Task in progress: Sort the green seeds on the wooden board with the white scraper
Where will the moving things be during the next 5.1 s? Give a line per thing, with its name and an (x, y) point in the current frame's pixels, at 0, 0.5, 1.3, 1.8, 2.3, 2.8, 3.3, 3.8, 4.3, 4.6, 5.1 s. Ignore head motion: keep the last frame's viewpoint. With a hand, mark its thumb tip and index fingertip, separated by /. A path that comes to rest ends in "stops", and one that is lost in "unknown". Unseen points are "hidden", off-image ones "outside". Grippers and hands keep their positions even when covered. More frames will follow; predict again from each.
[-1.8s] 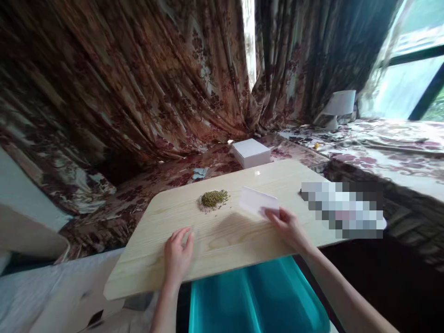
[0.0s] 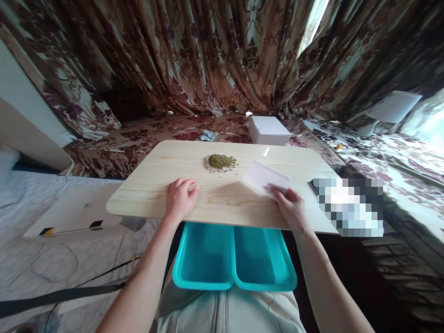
white plastic scraper: (267, 179) (268, 178) (259, 168) (248, 168) (239, 169) (233, 170) (239, 173) (226, 178) (233, 184) (240, 190) (250, 210)
left hand: (196, 186)/(197, 182) (198, 185)/(197, 183) (197, 184)/(198, 180) (195, 183)/(196, 179) (192, 181)/(195, 181) (216, 240)/(224, 230) (205, 222)/(210, 215) (199, 217)/(205, 212) (201, 218)/(207, 213) (203, 219)/(209, 212) (208, 220)/(214, 214)
right hand: (272, 188)/(269, 186) (274, 188)/(270, 186) (263, 174)/(261, 171) (255, 174)/(252, 173) (247, 173)/(245, 175) (243, 173)/(240, 172) (251, 173)/(248, 173) (237, 174)/(232, 172) (243, 177)/(238, 177) (252, 184)/(248, 184) (266, 208)/(258, 206)

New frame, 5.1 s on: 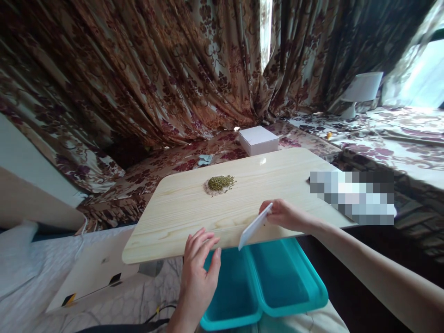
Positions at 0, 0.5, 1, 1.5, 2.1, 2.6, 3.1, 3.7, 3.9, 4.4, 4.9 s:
white plastic scraper: (255, 226) (286, 206) (285, 227) (264, 187) (238, 178) (240, 180) (248, 180) (249, 182) (250, 185) (247, 183) (246, 186)
left hand: (216, 248)/(221, 240) (218, 246)/(223, 239) (220, 246)/(224, 238) (218, 237)/(222, 231) (218, 245)/(224, 235) (219, 246)/(224, 233) (219, 246)/(224, 233) (219, 247)/(224, 233) (218, 246)/(224, 234) (208, 226)/(210, 216) (209, 230)/(211, 221)
right hand: (269, 220)/(262, 220) (299, 211)/(297, 208) (301, 232)/(297, 232) (276, 190)/(273, 191) (250, 177)/(247, 178) (252, 180)/(249, 179) (259, 181)/(256, 181) (260, 183)/(259, 185) (260, 184)/(261, 187) (256, 184)/(256, 185) (257, 186)/(256, 187)

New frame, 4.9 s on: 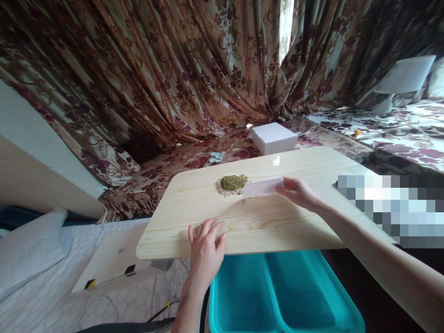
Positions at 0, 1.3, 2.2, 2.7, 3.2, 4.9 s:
white plastic scraper: (263, 188) (273, 198) (296, 233) (253, 190) (250, 193) hidden
right hand: (275, 189)/(274, 190) (287, 193)/(286, 195) (308, 224)/(309, 226) (265, 192)/(261, 191) (264, 192)/(259, 193) unknown

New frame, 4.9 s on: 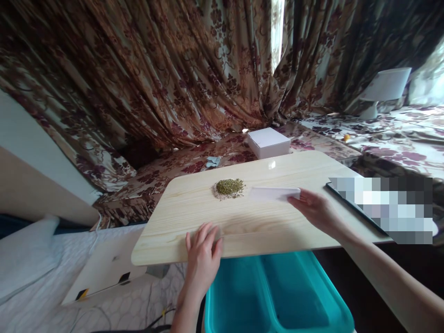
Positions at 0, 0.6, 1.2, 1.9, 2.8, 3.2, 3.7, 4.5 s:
white plastic scraper: hidden (250, 189) (254, 194) (242, 201) (285, 219) (244, 178) (233, 183) (229, 186)
pile of green seeds: (229, 187) (229, 187) (229, 187) (229, 187) (229, 187) (229, 187) (224, 189) (224, 196)

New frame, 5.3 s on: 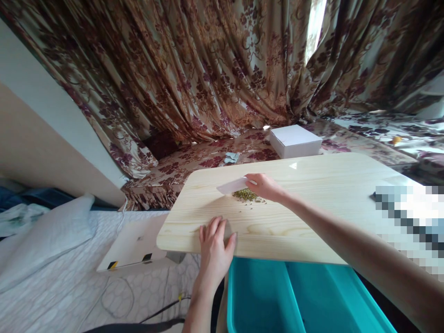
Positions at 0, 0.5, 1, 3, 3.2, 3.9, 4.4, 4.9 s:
white plastic scraper: (232, 186) (255, 189) (259, 175) (260, 176) (261, 180) (264, 196) (248, 198) (238, 205)
pile of green seeds: (246, 194) (250, 184) (251, 190) (250, 192) (249, 190) (245, 187) (252, 188) (252, 188)
left hand: (231, 233)/(228, 220) (231, 234)/(229, 221) (231, 233)/(229, 222) (231, 231)/(226, 218) (231, 235)/(227, 221) (233, 239)/(230, 224) (235, 246)/(231, 232) (232, 255)/(229, 238)
right hand: (248, 181)/(245, 185) (271, 187)/(274, 193) (272, 176)/(272, 180) (273, 178)/(270, 180) unknown

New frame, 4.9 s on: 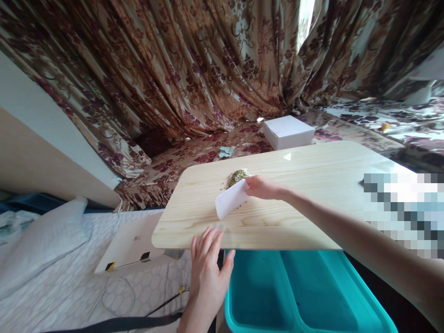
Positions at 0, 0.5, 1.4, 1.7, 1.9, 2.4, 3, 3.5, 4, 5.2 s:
white plastic scraper: (232, 199) (253, 211) (293, 180) (279, 182) (279, 184) (275, 185) (283, 186) (285, 188) (287, 189) (286, 204)
teal two-compartment tray: (290, 291) (290, 291) (290, 291) (290, 291) (290, 291) (290, 291) (290, 291) (285, 291) (277, 285) (269, 285)
left hand: (228, 248)/(224, 232) (231, 251)/(226, 233) (253, 254)/(254, 235) (253, 255)/(256, 236) (254, 255)/(256, 236) (253, 255)/(254, 236) (318, 316)/(304, 285) outside/(289, 303) (302, 330)/(292, 316) (291, 316)/(281, 306)
right hand: (248, 193)/(247, 192) (269, 198)/(267, 198) (306, 183)/(308, 183) (292, 182)/(297, 185) (292, 183)/(297, 186) (290, 185)/(295, 189) (298, 187)/(301, 191) (300, 190)/(299, 191) (304, 191)/(302, 191) (304, 204)/(301, 205)

